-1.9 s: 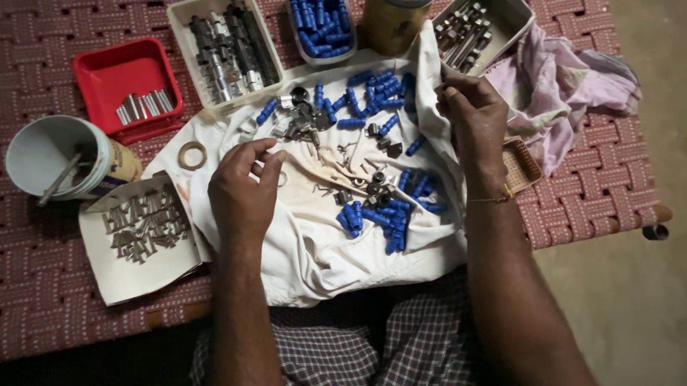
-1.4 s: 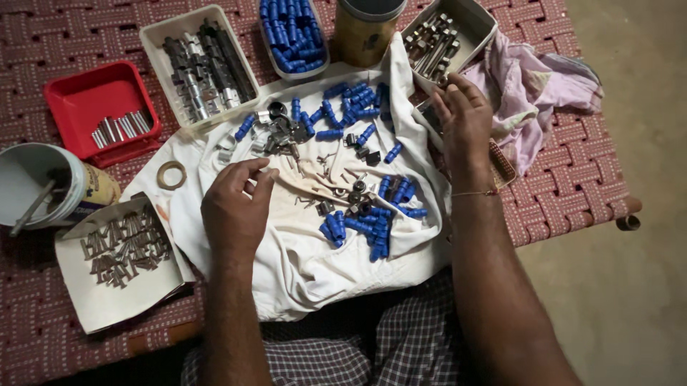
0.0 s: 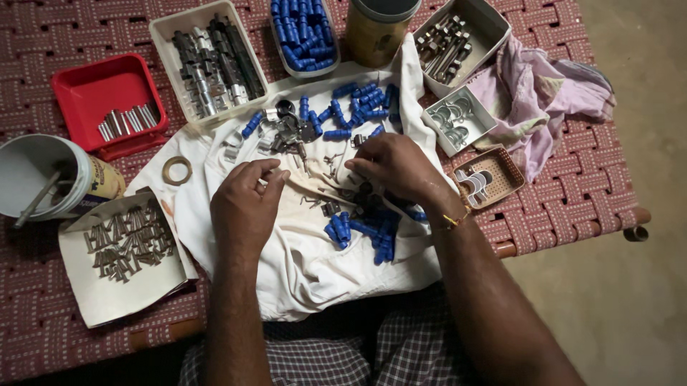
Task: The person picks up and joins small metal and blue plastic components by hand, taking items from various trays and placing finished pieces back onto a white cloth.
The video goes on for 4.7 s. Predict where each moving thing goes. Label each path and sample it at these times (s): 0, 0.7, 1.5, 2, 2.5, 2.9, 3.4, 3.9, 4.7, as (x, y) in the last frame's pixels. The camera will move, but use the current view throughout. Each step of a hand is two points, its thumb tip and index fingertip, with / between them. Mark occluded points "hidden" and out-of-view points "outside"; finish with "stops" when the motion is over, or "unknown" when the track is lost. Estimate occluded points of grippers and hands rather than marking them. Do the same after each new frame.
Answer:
left hand: (285, 173)/(275, 165) (288, 179)/(280, 173) (287, 182)/(280, 175) (313, 188)/(303, 164) (307, 183)/(301, 168) (164, 201)/(155, 188) (147, 251)/(145, 250) (165, 250)/(155, 251) (197, 183)/(185, 200)
right hand: (351, 167)/(360, 165) (358, 176)/(362, 174) (342, 170)/(349, 168) (323, 162)/(319, 164) (312, 170)/(305, 171) (306, 172)/(299, 178) (304, 173)/(300, 183) (306, 170)/(302, 177) (378, 124)/(381, 124)

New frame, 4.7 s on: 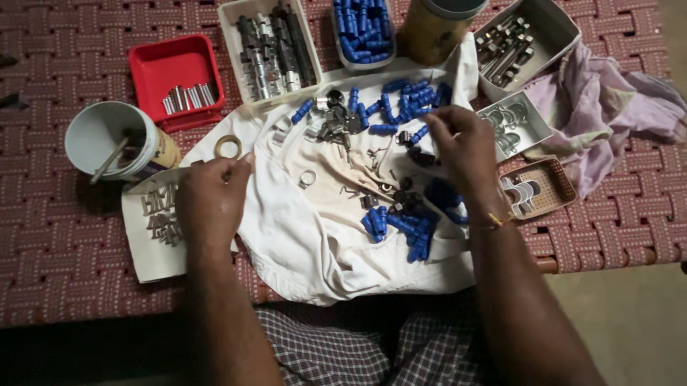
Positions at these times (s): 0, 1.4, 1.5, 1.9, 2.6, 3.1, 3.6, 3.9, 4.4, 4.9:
blue ribbed plastic piece: (383, 129) hidden hidden (390, 107) hidden hidden (378, 23) (372, 28) stops
left hand: (251, 157)/(237, 173) (330, 161)/(319, 169) (329, 161)/(319, 166) (326, 158)/(316, 165) (314, 142)/(306, 153) (311, 140)/(303, 151) (310, 140)/(303, 149) (310, 138)/(303, 149) (311, 139)/(302, 150) (315, 144)/(307, 153)
right hand: (429, 120)/(431, 120) (399, 137)/(385, 129) (396, 141)/(389, 130) (396, 123)/(401, 113) (388, 27)/(388, 26) (384, 17)/(379, 9) (396, 19)/(381, 11) (404, 26)/(394, 10) (407, 108)/(405, 99) (411, 145)/(418, 139)

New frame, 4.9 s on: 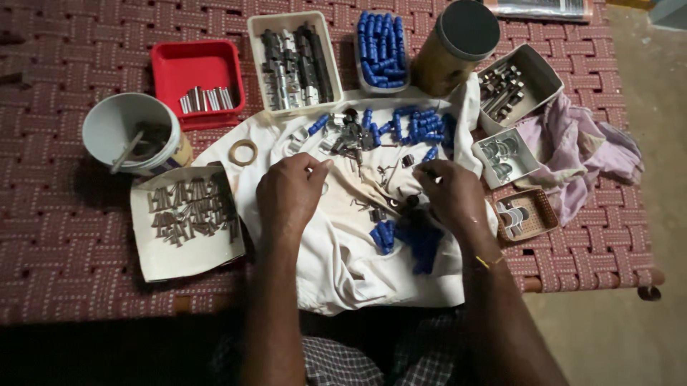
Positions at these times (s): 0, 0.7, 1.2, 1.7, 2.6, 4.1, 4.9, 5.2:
small metal pin: hidden hidden (386, 184) (373, 179) (364, 182) hidden hidden hidden
left hand: (328, 163)/(317, 171) (336, 173)/(326, 176) (347, 178)/(336, 183) (370, 190)/(367, 176) (364, 180)/(359, 174) (218, 219)/(204, 230) (339, 188)/(330, 189) (350, 189)/(343, 189)
right hand: (416, 172)/(421, 166) (401, 191)/(403, 183) (400, 187)/(395, 183) (384, 180)/(376, 176) (376, 184)/(368, 185) (378, 180)/(372, 182) (400, 170)/(401, 167) (393, 185)/(391, 176)

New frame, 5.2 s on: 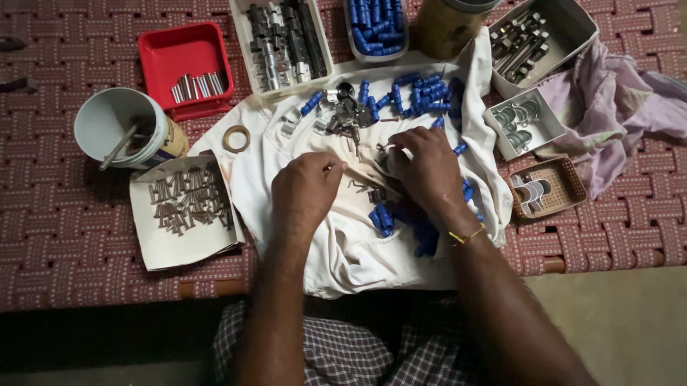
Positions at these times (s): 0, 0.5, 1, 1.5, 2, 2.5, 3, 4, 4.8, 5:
small metal pin: hidden (383, 150) (359, 158) (347, 149) (195, 188) (215, 216) (215, 226) hidden hidden hidden
left hand: (344, 163)/(340, 164) (355, 164)/(346, 167) (357, 159)/(355, 151) (342, 152)/(343, 144) (190, 186)/(186, 175) (203, 224)/(206, 214) (204, 234)/(208, 226) (258, 167)/(242, 175) (342, 163)/(331, 168) (348, 163)/(337, 166)
right hand: (395, 156)/(393, 146) (393, 154)/(392, 147) (367, 165)/(369, 158) (373, 158)/(373, 147) (376, 156)/(372, 143) (373, 160)/(373, 148) (370, 158)/(369, 151) (419, 128)/(420, 122) (409, 143)/(407, 124) (400, 145)/(397, 122)

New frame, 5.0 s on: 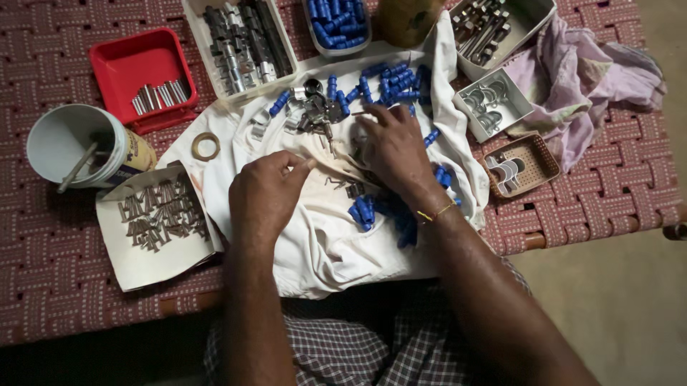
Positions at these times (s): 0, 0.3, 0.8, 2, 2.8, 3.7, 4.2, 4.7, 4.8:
thin metal pin: (360, 113) (360, 113) (360, 114) (319, 155) (196, 238) hidden hidden hidden hidden
left hand: (313, 163)/(303, 167) (315, 161)/(305, 165) (315, 164)/(305, 168) (301, 158)/(299, 156) (176, 241)/(170, 248) (174, 215)/(167, 231) (247, 165)/(238, 178) (284, 163)/(276, 173) (286, 163)/(278, 173)
right hand: (367, 140)/(361, 117) (373, 151)/(360, 121) (370, 144)/(358, 123) (319, 164)/(322, 157) (318, 167)/(318, 155) (336, 142)/(339, 133) (354, 130)/(357, 122) (373, 114)/(373, 114) (370, 117)/(369, 117)

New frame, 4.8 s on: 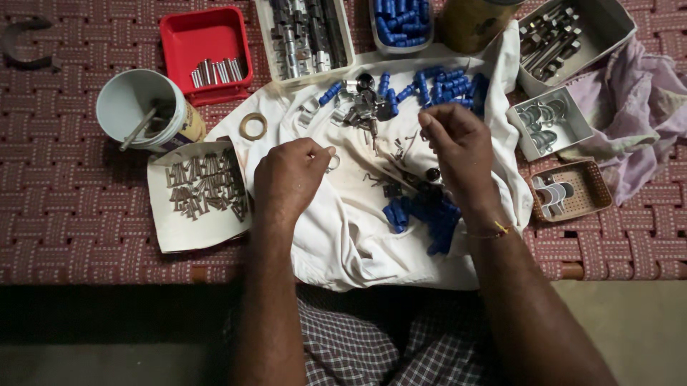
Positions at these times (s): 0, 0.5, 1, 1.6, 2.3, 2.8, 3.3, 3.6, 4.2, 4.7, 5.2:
blue ribbed plastic piece: (400, 210) (400, 210) (400, 210) (403, 207) (387, 133) (418, 50) (420, 37) (422, 30) (424, 16) stops
left hand: (333, 150)/(323, 160) (332, 146)/(323, 152) (334, 147)/(323, 155) (342, 153)/(332, 158) (346, 144)/(340, 149) (334, 128)/(326, 133) (327, 122)/(323, 129) (329, 123)/(322, 131) (328, 120)/(323, 130) (333, 124)/(326, 133) (336, 131)/(328, 137)
right hand: (424, 117)/(422, 117) (439, 108)/(440, 111) (392, 190)/(398, 178) (398, 235)/(389, 203) (399, 149)/(398, 141) (421, 60)/(421, 46) outside outside outside (444, 120)/(452, 119) (469, 123)/(478, 119)

